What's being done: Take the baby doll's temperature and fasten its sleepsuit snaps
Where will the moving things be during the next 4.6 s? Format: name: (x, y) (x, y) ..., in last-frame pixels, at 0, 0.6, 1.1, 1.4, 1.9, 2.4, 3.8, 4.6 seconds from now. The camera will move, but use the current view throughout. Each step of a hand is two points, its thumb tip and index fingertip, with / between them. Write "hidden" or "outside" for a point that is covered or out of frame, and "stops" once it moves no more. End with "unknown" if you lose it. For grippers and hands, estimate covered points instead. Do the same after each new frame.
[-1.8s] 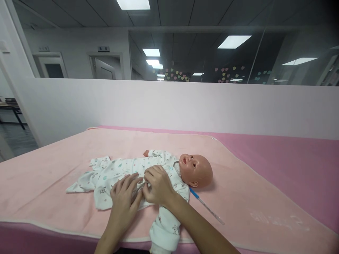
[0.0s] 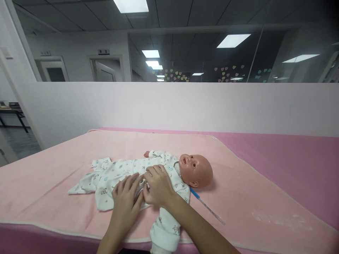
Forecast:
left hand: (141, 191)/(144, 178) (142, 191)/(143, 180) (143, 191)/(144, 180) (144, 190)/(144, 179) (141, 185)/(143, 179) (141, 185)/(144, 179) (144, 181)/(146, 181) (145, 181)/(146, 178)
right hand: (146, 185)/(145, 182) (147, 184)/(145, 181) (147, 182)/(146, 181) (147, 181)/(147, 180) (144, 180)/(145, 178) (147, 181)/(145, 182) (148, 179)/(144, 180) (148, 177)/(146, 179)

